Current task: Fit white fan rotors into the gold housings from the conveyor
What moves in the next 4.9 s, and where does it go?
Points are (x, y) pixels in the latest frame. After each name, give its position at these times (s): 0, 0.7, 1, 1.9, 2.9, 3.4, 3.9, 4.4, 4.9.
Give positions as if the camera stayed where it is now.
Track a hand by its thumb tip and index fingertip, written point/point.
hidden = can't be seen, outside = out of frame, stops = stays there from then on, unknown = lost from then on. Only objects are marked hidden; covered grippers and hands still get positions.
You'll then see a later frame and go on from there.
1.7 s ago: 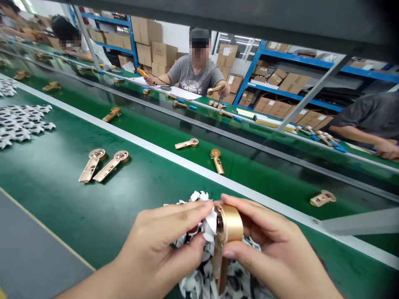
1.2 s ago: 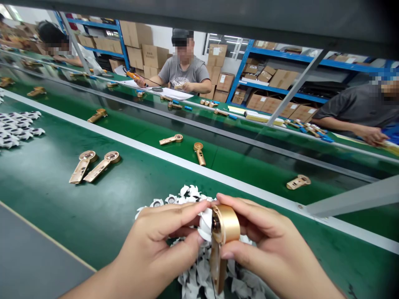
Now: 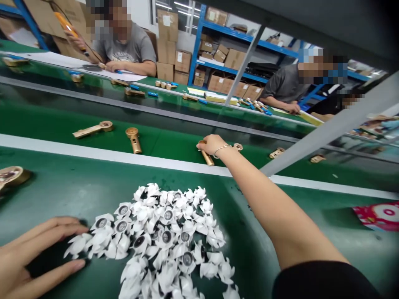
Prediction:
gold fan housing: (206, 154) (194, 147) stops
gold fan housing: (133, 140) (133, 140) (133, 140) (133, 140) (133, 140) (133, 140) outside (127, 210) (34, 127)
white fan rotor: (79, 245) (111, 243) (137, 241) (71, 242) (61, 231) (18, 221) outside (80, 230) outside
right hand: (199, 142)/(202, 139) (250, 228)/(245, 232) (224, 222)/(223, 234) (105, 255)/(52, 255) (81, 239)/(42, 238) (74, 137)/(84, 134) (36, 139)/(53, 150) (123, 223)/(130, 216) (80, 138)/(87, 131)

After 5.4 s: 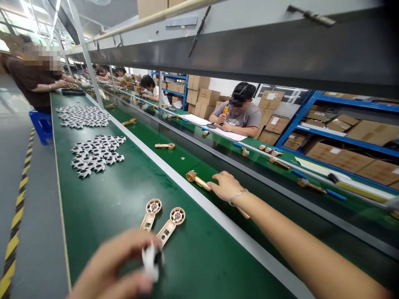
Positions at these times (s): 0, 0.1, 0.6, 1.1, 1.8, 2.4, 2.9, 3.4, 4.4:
gold fan housing: (243, 213) (224, 191) (265, 193) (231, 227) (199, 178) stops
gold fan housing: (165, 146) (165, 146) (166, 142) (157, 158) (127, 207) (136, 214) stops
gold fan housing: (342, 269) (342, 269) (342, 269) (342, 269) (342, 269) (226, 192) (179, 250) (184, 232) (184, 232)
white fan rotor: hidden hidden (257, 184) (225, 208) (198, 175) (196, 165) stops
white fan rotor: (152, 260) (155, 155) hidden hidden (116, 214) (124, 208) (116, 208) (107, 208) hidden
left hand: (156, 260)/(162, 241) (160, 162)/(158, 161) (173, 139)/(169, 139) unknown
right hand: (211, 184)/(214, 179) (219, 193)/(222, 186) (262, 197)/(261, 199) (222, 225)/(221, 229) (195, 174)/(199, 173) (229, 194)/(229, 188) (196, 239)/(194, 221) (283, 226)/(285, 222) unknown

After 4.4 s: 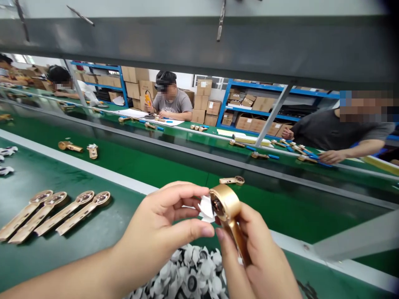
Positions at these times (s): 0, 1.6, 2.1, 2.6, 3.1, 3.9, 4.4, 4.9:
gold fan housing: (229, 214) (197, 229) (236, 192) (219, 190) stops
gold fan housing: (232, 180) (232, 180) (232, 180) (232, 180) (232, 180) (232, 180) (232, 180) (175, 170)
white fan rotor: (207, 208) (193, 228) hidden hidden hidden hidden hidden hidden
white fan rotor: hidden hidden (181, 235) (179, 230) (176, 224) (179, 234) (162, 191) (139, 170)
left hand: (216, 230)/(209, 197) (215, 251)/(207, 216) (178, 240)/(185, 232) unknown
right hand: (218, 229)/(217, 205) (201, 253)/(202, 240) (240, 205)/(243, 196) outside outside (191, 233)/(186, 241) (176, 182)/(174, 174) (171, 171)/(173, 159)

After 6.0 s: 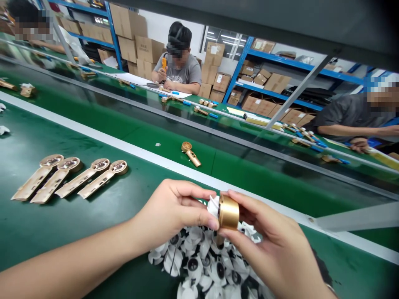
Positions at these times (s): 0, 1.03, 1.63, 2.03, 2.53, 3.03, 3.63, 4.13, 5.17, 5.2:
gold fan housing: (103, 179) (103, 179) (103, 179) (103, 179) (103, 179) (103, 179) (111, 223) outside (207, 212) (220, 196)
gold fan housing: (227, 216) (224, 162) stops
white fan rotor: hidden (183, 209) (184, 206) (203, 282) outside outside outside outside (202, 195) (215, 181)
left hand: (221, 231)/(219, 202) (196, 214)/(189, 198) (190, 217)/(185, 204) outside/(202, 283) outside outside (12, 288)/(27, 257) outside (151, 281)/(161, 219) (149, 266)/(161, 217)
right hand: (221, 228)/(226, 197) (326, 287)/(313, 285) (311, 275)/(318, 297) outside outside (134, 271)/(137, 259) (123, 215)/(113, 192) outside (211, 210)/(211, 189) (221, 193)/(222, 180)

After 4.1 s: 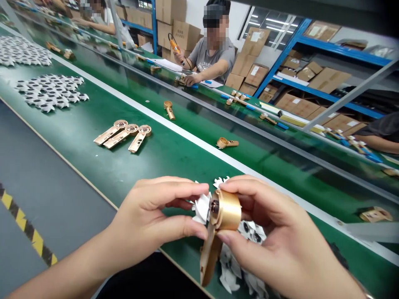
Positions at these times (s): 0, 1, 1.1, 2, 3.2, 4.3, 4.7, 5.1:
gold fan housing: (221, 223) (247, 177) (257, 170) (236, 128) stops
gold fan housing: (375, 215) (375, 215) (375, 215) (375, 215) (375, 215) (297, 174) (306, 191) (303, 186)
white fan rotor: (201, 208) (245, 162) (254, 156) hidden hidden hidden hidden hidden
white fan rotor: hidden (206, 193) (206, 193) hidden (273, 240) (268, 161) (282, 182) (280, 184)
left hand: (207, 235)/(214, 192) (210, 201)/(216, 169) (204, 197)/(211, 170) unknown
right hand: (225, 230)/(218, 194) (252, 174)/(252, 160) (259, 166)/(260, 157) (324, 254)/(315, 261) (292, 245)/(291, 257) (303, 182)/(303, 166) (297, 204)/(294, 174) (287, 201)/(295, 170)

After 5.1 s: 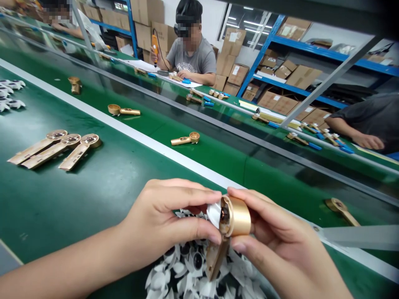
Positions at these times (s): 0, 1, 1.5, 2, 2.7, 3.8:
gold fan housing: (229, 226) (266, 172) (258, 167) stops
gold fan housing: (342, 211) (342, 211) (342, 211) (342, 211) (342, 211) (259, 178)
white fan rotor: hidden (182, 197) (172, 185) (208, 198) (224, 225) (214, 209)
left hand: (222, 238)/(232, 199) (181, 203)/(195, 194) (179, 189)/(177, 183) (215, 202)/(213, 186) (230, 253)/(235, 211) (223, 223)/(220, 194)
right hand: (229, 235)/(233, 191) (267, 184)/(267, 176) outside (304, 286)/outside (236, 227)/(235, 236) (248, 185)/(255, 184)

